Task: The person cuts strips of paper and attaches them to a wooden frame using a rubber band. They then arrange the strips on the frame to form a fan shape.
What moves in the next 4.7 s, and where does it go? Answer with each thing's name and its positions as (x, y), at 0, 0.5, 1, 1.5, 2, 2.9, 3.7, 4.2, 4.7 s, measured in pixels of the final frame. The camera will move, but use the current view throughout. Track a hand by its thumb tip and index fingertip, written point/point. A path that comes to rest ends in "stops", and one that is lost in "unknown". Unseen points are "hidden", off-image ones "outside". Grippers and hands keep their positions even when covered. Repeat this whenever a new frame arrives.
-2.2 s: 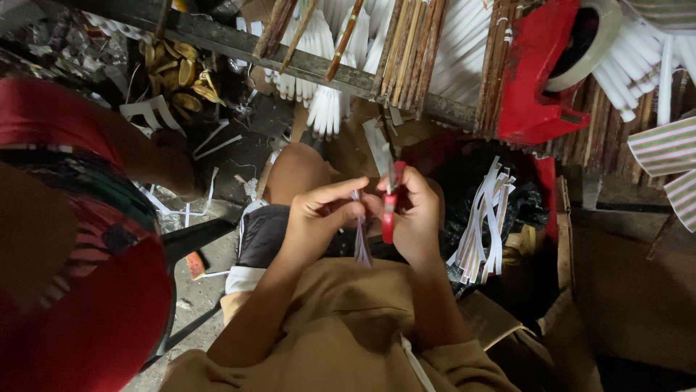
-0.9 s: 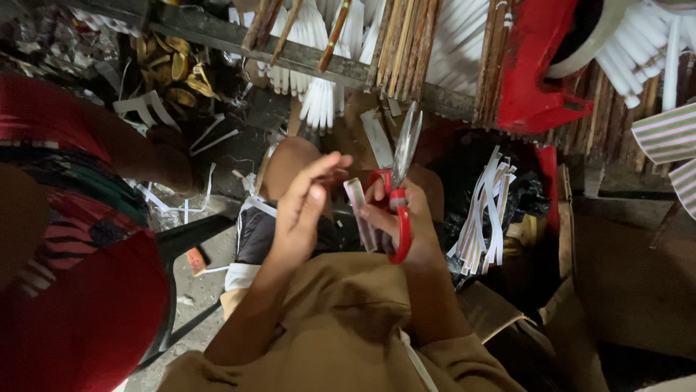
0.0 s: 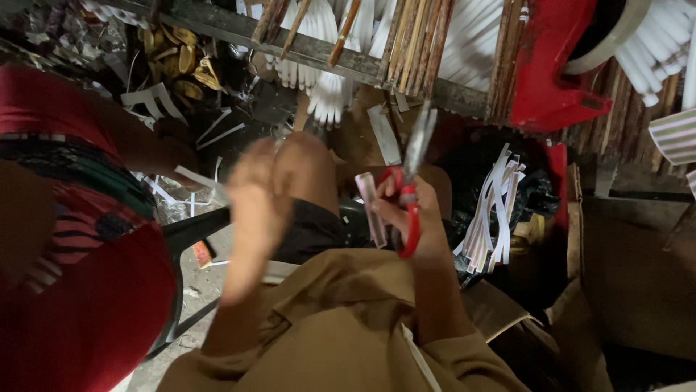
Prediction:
red-handled scissors: (409, 187) (400, 187) (367, 227) (368, 233) (388, 216) (410, 196) (425, 237) (438, 247) (400, 252)
folded striped paper strips: (372, 209) (364, 197) (339, 194) (353, 185) (363, 190) (376, 197) (350, 209) (355, 225) (352, 237)
left hand: (279, 182)/(270, 158) (336, 218)/(338, 218) (341, 194)/(343, 202) (352, 204)/(346, 222) (363, 223)/(358, 221) (376, 208)/(376, 178) (363, 218)/(364, 190) (368, 235)/(376, 214) (364, 244)/(372, 218)
right hand: (370, 205)/(387, 196) (392, 193)/(400, 181) (342, 242)/(363, 223) (350, 249)/(364, 237) (385, 213)/(397, 207) (381, 206)/(393, 202) (409, 251)/(414, 238) (422, 258)/(435, 244) (394, 260)/(402, 249)

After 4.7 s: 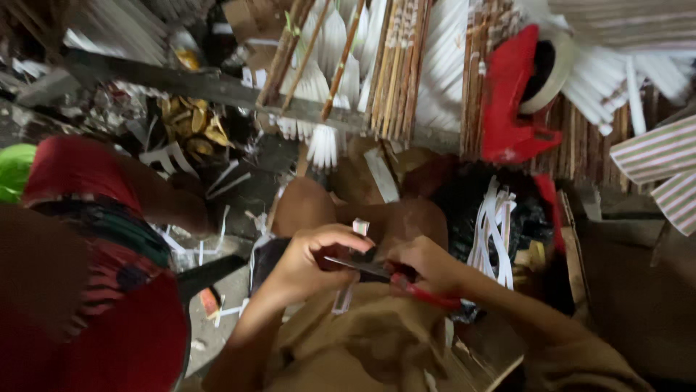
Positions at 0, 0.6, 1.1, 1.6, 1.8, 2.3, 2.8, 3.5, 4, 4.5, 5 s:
red-handled scissors: (397, 280) (429, 211) (397, 233) (399, 236) (397, 243) (395, 243) (395, 243) (389, 241) (399, 235) (367, 252) (388, 249)
folded striped paper strips: (350, 267) (389, 218) (362, 241) (368, 249) (368, 253) (366, 256) (370, 257) (369, 261) (370, 251) (348, 232) (328, 213)
left hand: (362, 273)/(367, 248) (356, 234)/(365, 219) (356, 233)/(355, 222) (368, 245)/(367, 231) (370, 251)/(372, 235) (369, 250)/(377, 225) (369, 246)/(379, 229) (376, 252)/(385, 242) (364, 241)/(372, 233) (359, 275)/(365, 249) (327, 217)/(334, 233)
right hand: (391, 287)/(400, 277) (395, 220)/(403, 215) (368, 228)/(380, 230) (370, 236)/(378, 234) (369, 242)/(387, 240) (372, 250)/(386, 243) (374, 248)/(390, 239) (389, 243)/(384, 236) (371, 254)/(372, 246) (377, 264)/(371, 257) (372, 255)/(378, 242)

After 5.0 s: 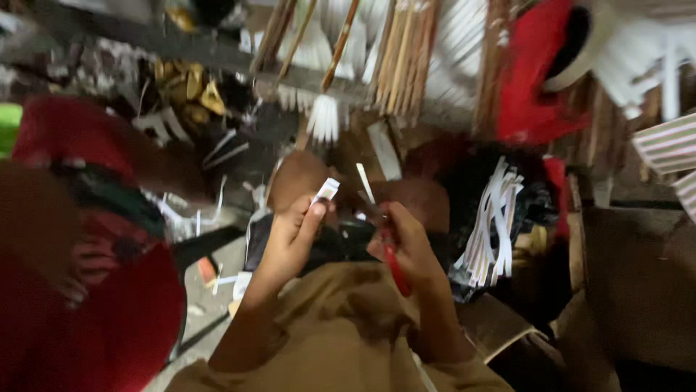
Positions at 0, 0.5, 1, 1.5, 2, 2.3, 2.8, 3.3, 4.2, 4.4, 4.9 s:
red-handled scissors: (386, 234) (359, 250) (392, 262) (609, 146) (618, 150) stops
folded striped paper strips: (324, 195) (335, 214) (346, 220) (356, 224) (365, 229) hidden hidden hidden hidden hidden (325, 215)
left hand: (323, 200)/(331, 216) (332, 220)/(324, 236) (335, 229)/(335, 241) (332, 221)/(333, 232) (362, 229)/(360, 210) (343, 217)/(358, 209) (287, 211)/(294, 193) (293, 208)/(300, 194) (289, 209)/(299, 196) (290, 207)/(299, 195) (310, 175)/(326, 160)
right hand: (370, 240)/(376, 227) (345, 260)/(359, 246) (383, 246)/(401, 246) (594, 150)/(612, 137) (361, 239)/(366, 237) (342, 242)/(340, 233) (594, 111)/(602, 94) (549, 90)/(547, 116) (564, 91)/(613, 62) (554, 132)/(615, 106) (356, 233)/(351, 236)

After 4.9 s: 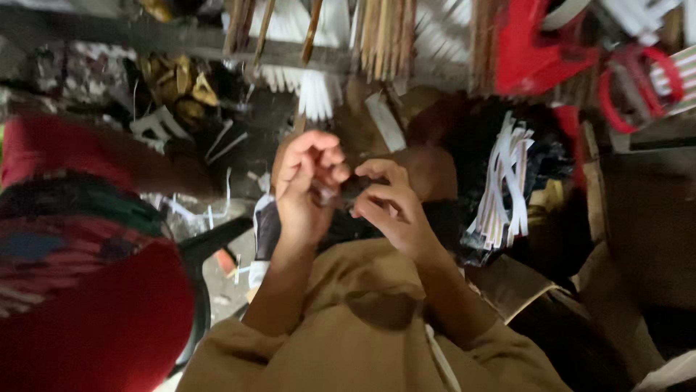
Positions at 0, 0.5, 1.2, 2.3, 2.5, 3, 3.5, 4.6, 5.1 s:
bundle of wooden sticks with hanging white candles: (381, 38) (381, 38) (381, 38) outside outside (501, 335) (525, 198) (389, 185) (377, 197)
left hand: (303, 155)/(318, 137) (318, 170)/(336, 163) (374, 128)/(378, 126) outside (234, 102)/(221, 98) outside (325, 231)/(326, 218) (264, 202)/(260, 173) (284, 214)/(282, 199)
right hand: (358, 208)/(353, 212) (333, 201)/(350, 208) (403, 169)/(400, 167) (392, 174)/(389, 174) (495, 151)/(475, 160) outside outside (539, 153)/(542, 157) (486, 168)/(481, 168)

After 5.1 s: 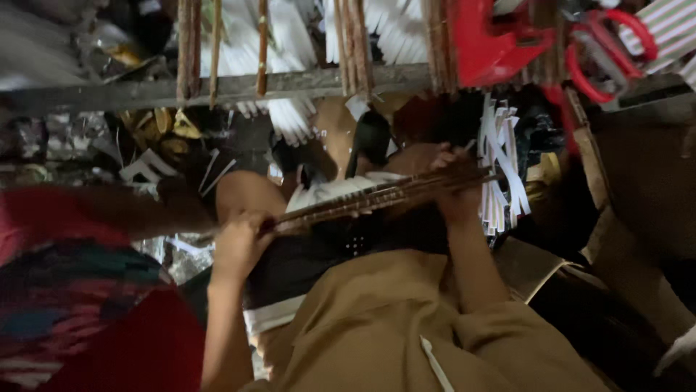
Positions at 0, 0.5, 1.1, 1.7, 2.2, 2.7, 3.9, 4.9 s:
bundle of wooden sticks with hanging white candles: (364, 200) (348, 203) (348, 218) stops
left hand: (275, 232)/(270, 218) (301, 207)/(297, 206) (304, 291)/(295, 301) (340, 204)/(330, 186) (326, 206)/(310, 190) (327, 212)/(313, 199) (309, 199)/(321, 171) (341, 208)/(323, 190)
right hand: (470, 153)/(464, 154) (478, 156)/(474, 165) (412, 241)/(408, 235) (353, 177)/(362, 177) (321, 185)/(332, 180) (310, 200)/(319, 190) (331, 230)/(330, 175) (351, 181)/(348, 174)

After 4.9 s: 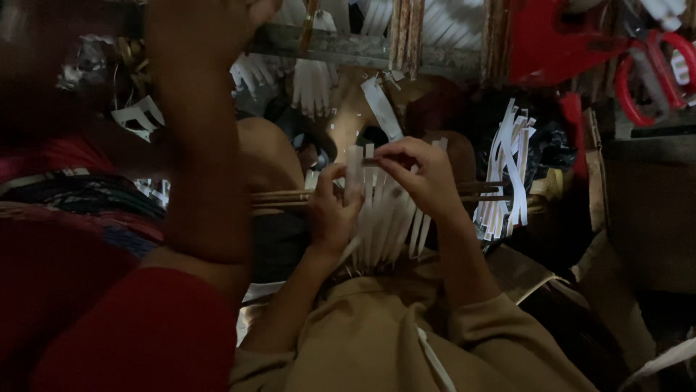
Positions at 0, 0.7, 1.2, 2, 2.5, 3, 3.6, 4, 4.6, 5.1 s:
left hand: (356, 187)/(342, 166) (357, 175)/(346, 158) (359, 192)/(345, 170) (313, 185)/(309, 171) (363, 216)/(361, 202) (388, 274)/(384, 273) (378, 286)/(383, 283) (345, 173)/(345, 164) (300, 167)/(333, 158) (372, 197)/(373, 181)
right hand: (378, 160)/(375, 152) (366, 158)/(364, 143) (347, 173)/(351, 168) (570, 86)/(594, 54) (582, 49)/(579, 88) outside (567, 55)/(665, 9) (382, 197)/(375, 195) (342, 196)/(356, 203) (369, 190)/(368, 191)

